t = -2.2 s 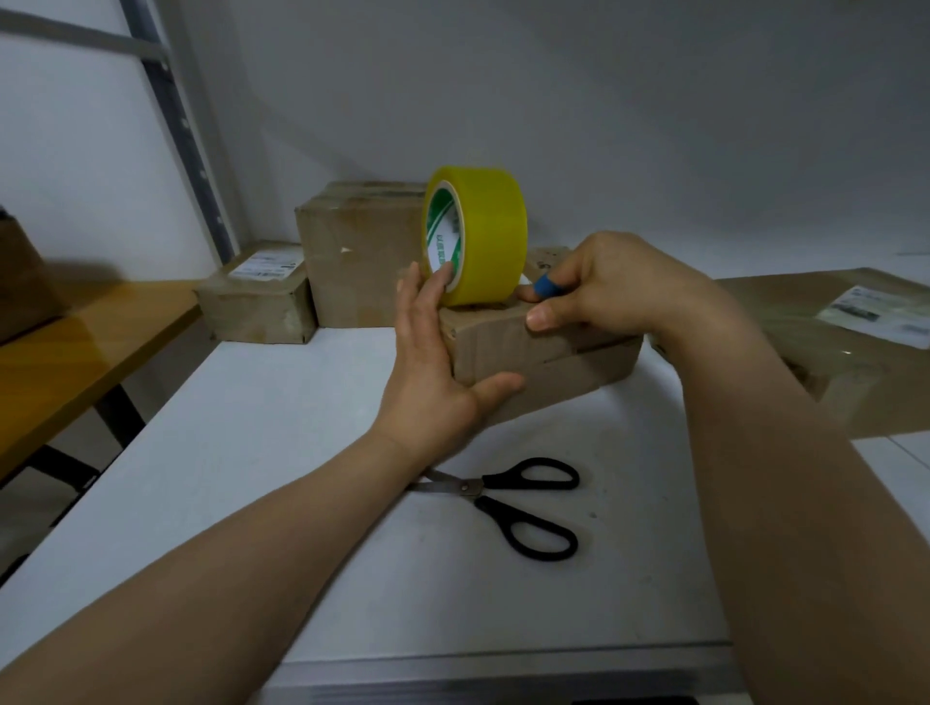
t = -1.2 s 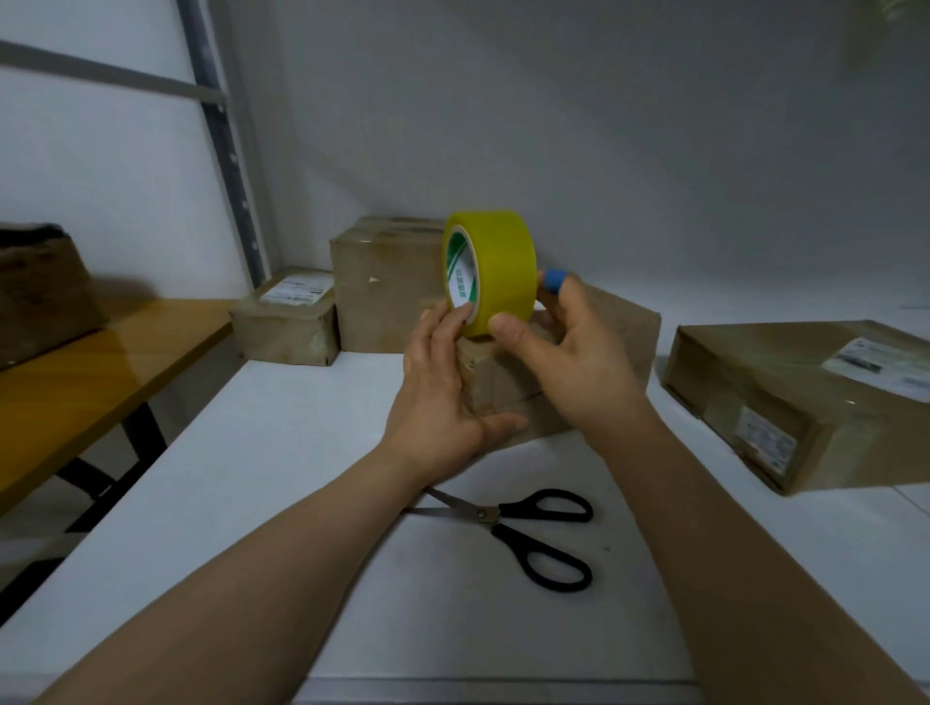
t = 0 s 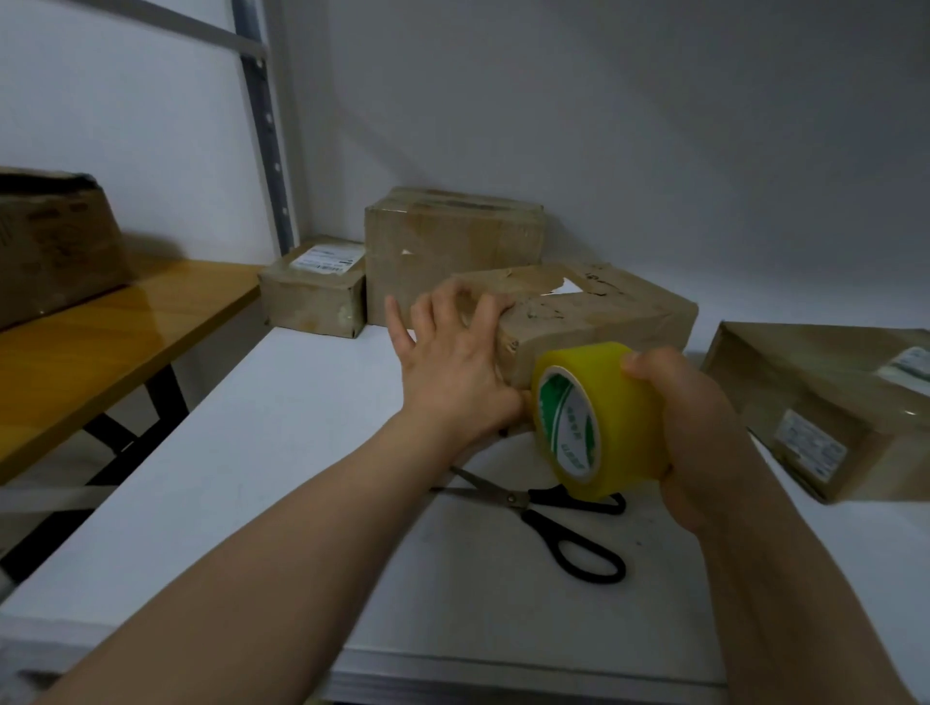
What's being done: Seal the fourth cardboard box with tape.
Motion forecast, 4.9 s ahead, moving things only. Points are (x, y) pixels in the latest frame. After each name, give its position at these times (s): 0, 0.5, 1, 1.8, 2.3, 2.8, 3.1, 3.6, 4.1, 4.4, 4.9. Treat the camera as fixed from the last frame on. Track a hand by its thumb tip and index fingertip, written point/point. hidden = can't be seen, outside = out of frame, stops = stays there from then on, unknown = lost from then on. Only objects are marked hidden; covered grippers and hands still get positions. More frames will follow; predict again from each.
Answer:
yellow tape roll: (599, 419) (645, 298) (497, 198) (497, 206) (528, 213) (582, 318) (598, 373) (575, 338) (515, 229) (511, 230) (539, 304)
cardboard box with white 220 label: (567, 334) (569, 328) (547, 342) (550, 341) (532, 339) (536, 333) (541, 325) (534, 323) (556, 309) (557, 309) (540, 303)
left hand: (545, 382)/(506, 293) (573, 331)/(503, 269) (500, 272)/(466, 252) (509, 328)/(470, 287) (511, 323)/(456, 281) (511, 321)/(460, 283) (523, 310)/(462, 260) (503, 317)/(493, 251) (439, 235)/(468, 229) (487, 326)/(452, 230) (480, 323)/(446, 231)
right hand: (627, 364)/(606, 355) (711, 258)/(637, 264) (529, 183)/(502, 202) (526, 194)/(502, 206) (566, 150)/(536, 173) (635, 241)/(589, 257) (660, 312)/(584, 316) (625, 287)/(572, 291) (545, 167)/(506, 217) (546, 182)/(496, 231) (566, 235)/(517, 264)

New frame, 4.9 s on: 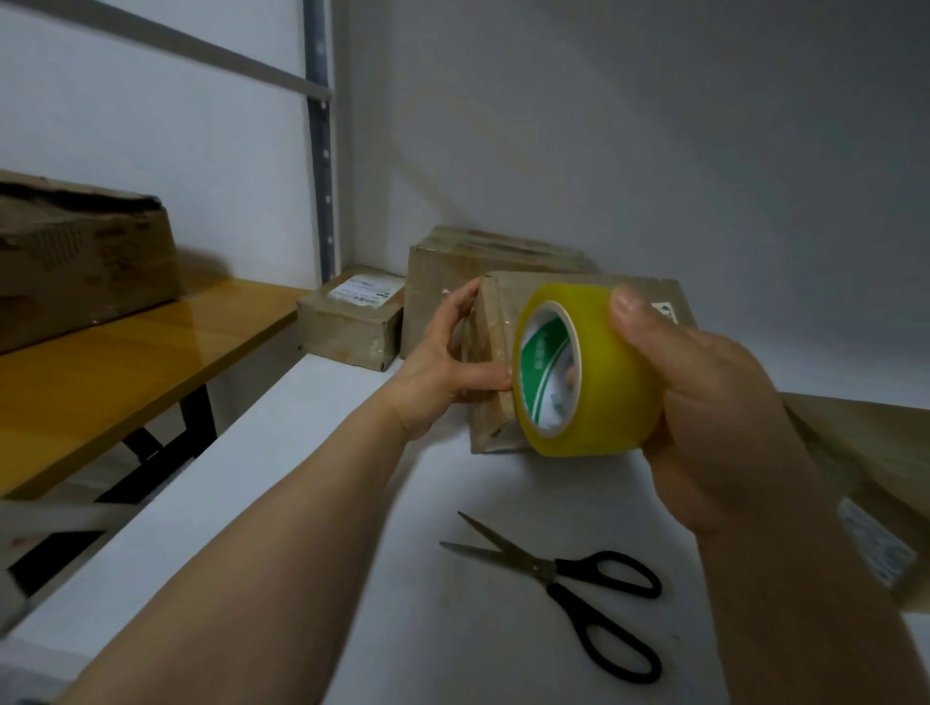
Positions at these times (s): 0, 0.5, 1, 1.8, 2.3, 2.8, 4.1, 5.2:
yellow tape roll: (586, 369) (586, 407) (577, 427) (560, 454) (565, 457) (567, 459) (536, 494) (469, 426)
cardboard box with white 220 label: (581, 360) (585, 355) (629, 362) (651, 378) (660, 387) (664, 391) (567, 386) (595, 406)
left hand: (517, 376)/(489, 279) (522, 372)/(485, 283) (508, 382)/(547, 269) (552, 396)/(591, 283) (547, 377)/(579, 293) (585, 386)/(568, 294) (504, 328)/(462, 383) (507, 369)/(499, 378)
right hand: (625, 309)/(567, 329) (615, 343)/(573, 324) (578, 342)/(546, 378) (547, 400)/(554, 398) (556, 402)/(555, 392) (557, 401)/(554, 388) (561, 441)/(518, 449) (527, 364)/(496, 347)

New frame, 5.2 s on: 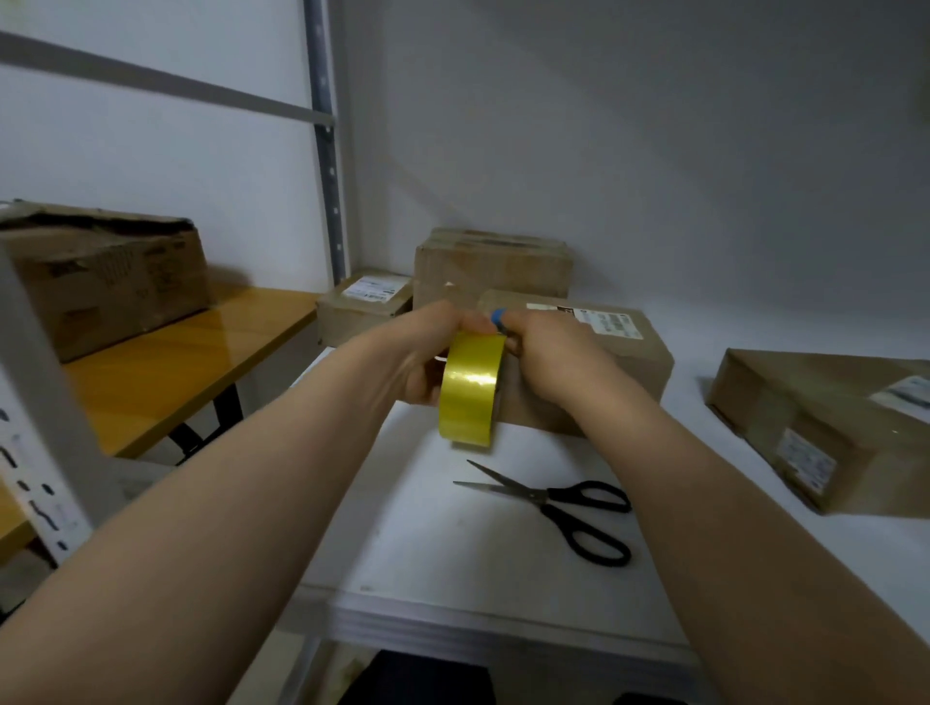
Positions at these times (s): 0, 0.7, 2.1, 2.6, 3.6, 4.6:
yellow tape roll: (471, 388) (461, 415) (467, 418) (467, 419) (462, 426) (447, 439)
black-handled scissors: (552, 504) (552, 504) (621, 376) (605, 372) (617, 400) (558, 484)
left hand: (498, 339)/(494, 348) (501, 363)/(474, 374) (516, 372)/(485, 377) (518, 372)/(491, 376) (511, 381)/(494, 378) (485, 379)/(491, 387)
right hand: (516, 336)/(490, 324) (563, 333)/(560, 340) (642, 398)/(619, 402) (617, 393)/(603, 393) (644, 432)/(616, 402) (516, 307)/(535, 319)

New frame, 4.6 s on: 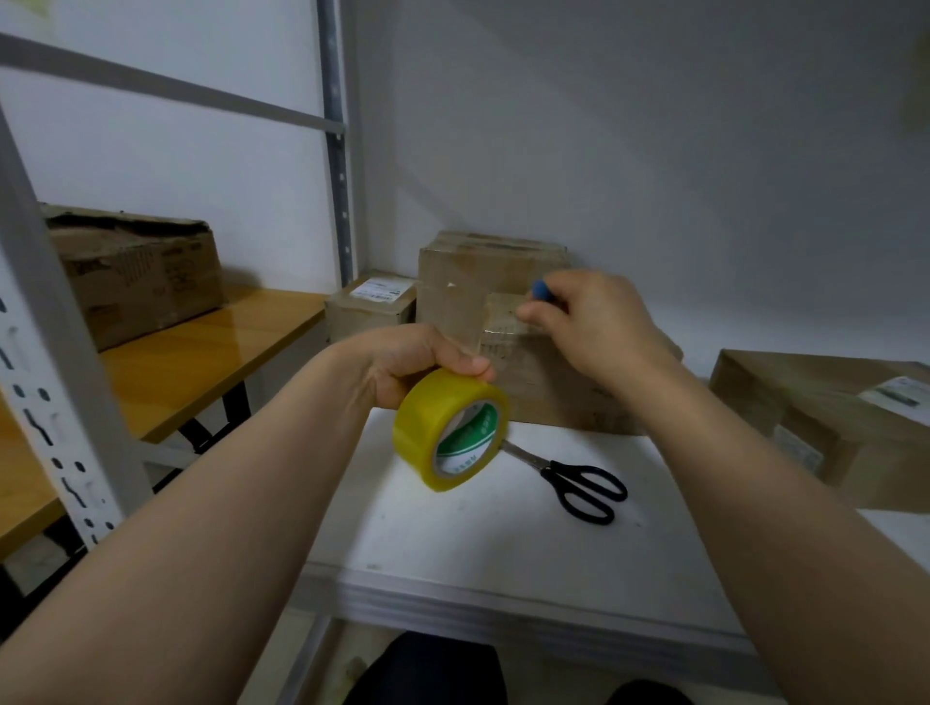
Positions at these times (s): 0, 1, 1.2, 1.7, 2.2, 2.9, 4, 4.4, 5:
yellow tape roll: (450, 427) (483, 412) (482, 411) (445, 366) (405, 326) (393, 370) stops
cardboard box with white 220 label: (570, 366) (570, 366) (570, 366) (570, 366) (572, 357) (574, 361) (576, 339) (573, 331) (581, 323)
left hand: (487, 372)/(492, 380) (505, 377)/(495, 325) (509, 394)/(414, 328) (487, 400)/(458, 304) (443, 332)/(401, 257) (508, 349)/(500, 335) (511, 324)/(488, 310) (480, 361)/(470, 289) (498, 339)/(486, 304)
right hand: (517, 304)/(535, 317) (475, 353)/(489, 341) (482, 356)/(489, 358) (475, 361)/(523, 361) (487, 333)/(503, 318) (676, 322)/(644, 367) (648, 347)/(667, 321) (659, 388)/(673, 321) (679, 327)/(686, 306)

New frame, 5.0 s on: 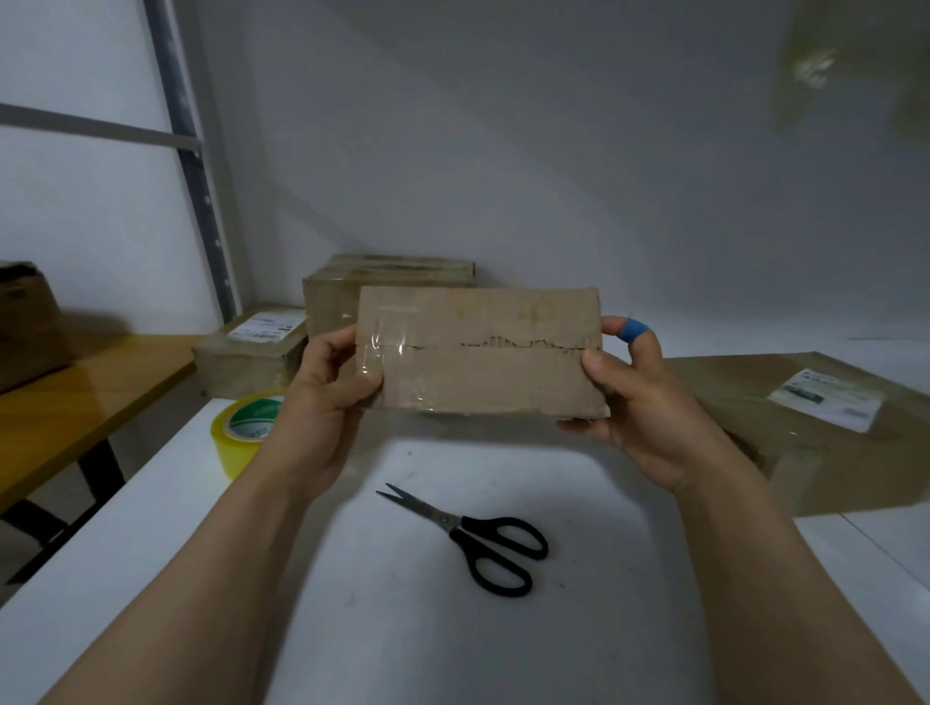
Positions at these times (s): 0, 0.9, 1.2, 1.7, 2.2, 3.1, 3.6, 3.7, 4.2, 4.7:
cardboard box with white 220 label: (481, 352) (476, 370) (478, 355) (466, 384) (459, 375) stops
left hand: (386, 380)/(374, 338) (384, 356)/(368, 349) (392, 376)/(383, 338) (366, 383)/(373, 332) (352, 412)/(359, 351) (350, 416)/(351, 363) (354, 381)/(350, 362) (355, 383)/(351, 364) (354, 385)/(347, 366) (368, 373)/(353, 363)
right hand: (584, 348)/(590, 322) (588, 336)/(580, 343) (571, 383)/(594, 325) (589, 323)/(599, 311) (545, 393)/(568, 331) (549, 399)/(554, 359) (559, 359)/(563, 347) (562, 359)/(560, 341) (561, 387)/(566, 374) (565, 338)/(550, 325)

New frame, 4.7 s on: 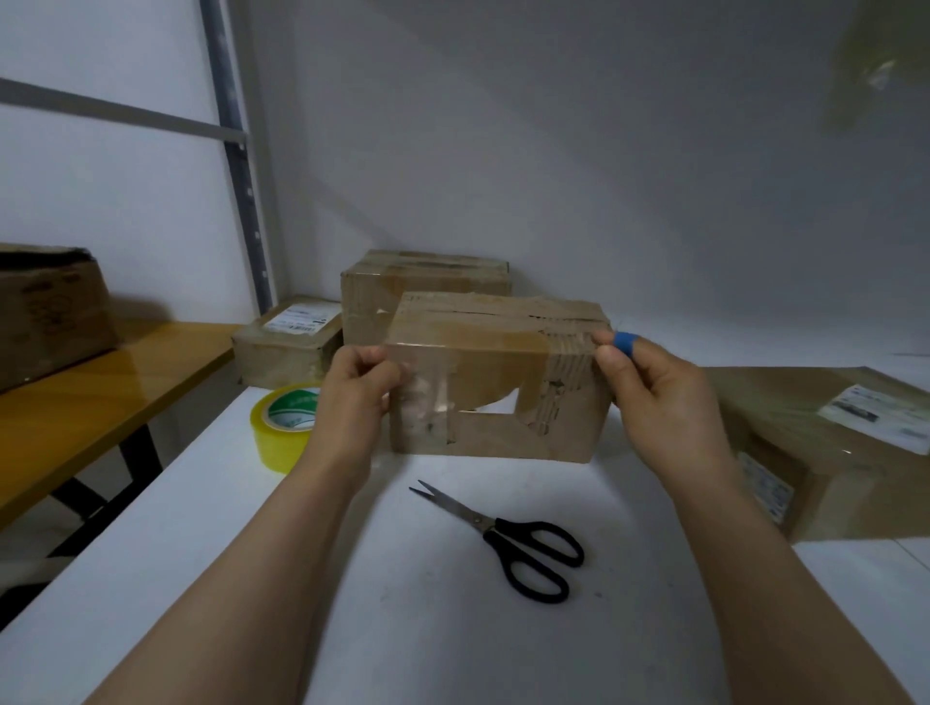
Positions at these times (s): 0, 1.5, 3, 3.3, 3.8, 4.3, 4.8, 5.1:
yellow tape roll: (294, 426) (379, 256) (724, 443) (684, 501) (692, 456) (663, 456) (656, 458) (654, 458)
left hand: (406, 369)/(392, 359) (440, 312)/(432, 289) (655, 227)/(657, 246) (598, 289)/(605, 293) (605, 267)/(609, 270) (580, 271)/(584, 274) (573, 286)/(577, 288) (571, 286)/(572, 289)
right hand: (609, 342)/(592, 328) (551, 330)/(578, 260) (839, 420)/(702, 423) (705, 468)/(673, 513) (707, 394)/(649, 444) (674, 388)/(629, 446) (649, 380)/(619, 446) (656, 383)/(622, 449)

